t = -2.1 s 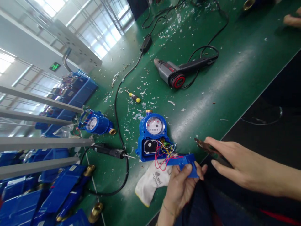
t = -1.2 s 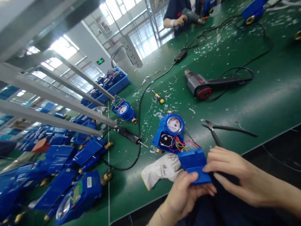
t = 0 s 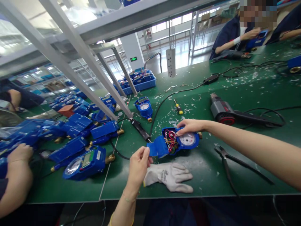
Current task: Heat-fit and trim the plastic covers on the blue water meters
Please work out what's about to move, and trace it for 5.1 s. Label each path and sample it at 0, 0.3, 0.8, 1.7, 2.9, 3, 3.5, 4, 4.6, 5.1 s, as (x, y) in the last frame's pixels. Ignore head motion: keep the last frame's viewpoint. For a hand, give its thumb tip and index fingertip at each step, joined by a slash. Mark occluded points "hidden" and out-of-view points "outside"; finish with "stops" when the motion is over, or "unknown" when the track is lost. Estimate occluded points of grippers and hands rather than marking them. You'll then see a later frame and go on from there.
blue water meter with exposed wires: (181, 139) (185, 135) (175, 129) (182, 143) (182, 139) stops
blue plastic cover: (157, 148) (160, 140) (167, 137) (165, 126) (169, 156) (170, 156) (173, 165) (177, 166) (180, 168) (192, 162)
left hand: (151, 148)/(150, 160) (157, 146)/(155, 148) (161, 139)/(159, 143) (161, 120)/(161, 125) (164, 166)/(166, 164) (164, 166)/(166, 164) (167, 180)/(169, 177) (176, 184)/(172, 178) (169, 179)/(163, 154) (186, 166)/(180, 149)
right hand: (176, 137)/(180, 135) (180, 130)/(183, 134) (172, 144)/(168, 138) (182, 126)/(177, 123) (182, 174)/(177, 155) (180, 178)/(175, 160) (185, 173)/(176, 172) (193, 185)/(179, 181) (195, 182)/(183, 181) (214, 177)/(203, 173)

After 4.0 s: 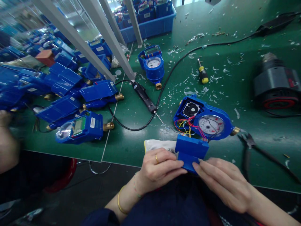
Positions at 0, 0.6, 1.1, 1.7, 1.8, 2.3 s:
blue plastic cover: (191, 153) (194, 154) (214, 152) (223, 156) (232, 156) (258, 147)
left hand: (187, 173)/(183, 166) (186, 177)/(176, 137) (210, 161)/(204, 135) (213, 160)/(246, 147) (220, 163)/(244, 143) (249, 160)/(253, 134)
right hand: (210, 178)/(191, 170) (212, 175)/(196, 170) (237, 171)/(223, 165) (250, 173)/(237, 167) (252, 167)/(243, 161) (268, 150)/(256, 146)

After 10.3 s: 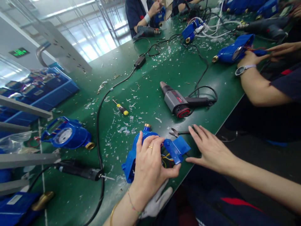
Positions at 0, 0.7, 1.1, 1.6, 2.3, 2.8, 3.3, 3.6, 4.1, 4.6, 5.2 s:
blue plastic cover: (177, 149) (178, 151) (178, 155) (178, 152) (175, 155) (172, 154) (175, 154) (175, 154) (175, 154) (176, 151) (176, 152)
black cutting pliers: (185, 134) (189, 140) (181, 144) (207, 166) (193, 168) (195, 166) (195, 158) (198, 154) (195, 150) (197, 142) (205, 141)
left hand: (176, 161)/(166, 141) (180, 165)/(169, 144) (190, 173)/(171, 145) (185, 159)/(170, 143) (178, 155)/(171, 144) (179, 157)/(170, 142) (179, 157)/(171, 142) stops
right hand: (187, 153)/(190, 127) (189, 150)/(190, 142) (183, 152)/(178, 143) (227, 175)/(206, 151) (212, 178)/(195, 149) (212, 182)/(194, 153) (212, 162)/(195, 146) (216, 155)/(193, 144) (209, 148)/(191, 142) (204, 145)/(191, 132) (216, 144)/(199, 130)

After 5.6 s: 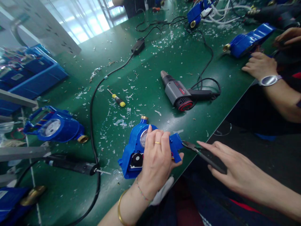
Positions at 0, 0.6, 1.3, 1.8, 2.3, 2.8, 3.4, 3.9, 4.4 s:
black cutting pliers: (205, 155) (201, 152) (203, 154) (202, 149) (208, 123) (201, 153) (195, 153) (213, 132) (199, 150)
right hand: (210, 162)/(198, 142) (206, 157)/(196, 140) (208, 159)/(198, 143) (208, 150)/(198, 137) (210, 127)/(202, 113) (209, 162)/(196, 141) (199, 159)/(187, 142) (207, 139)/(202, 123) (204, 157)/(193, 140)

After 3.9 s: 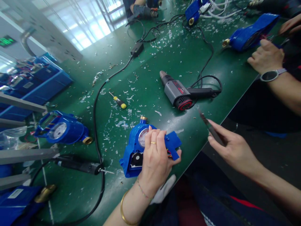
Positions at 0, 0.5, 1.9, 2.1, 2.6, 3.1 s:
black cutting pliers: (212, 130) (199, 149) (197, 154) (201, 148) (198, 157) (198, 151)
right hand: (206, 137)/(202, 121) (205, 156)/(192, 139) (201, 161)/(189, 143) (201, 155)/(193, 140) (203, 163)/(194, 142) (197, 156)/(188, 142)

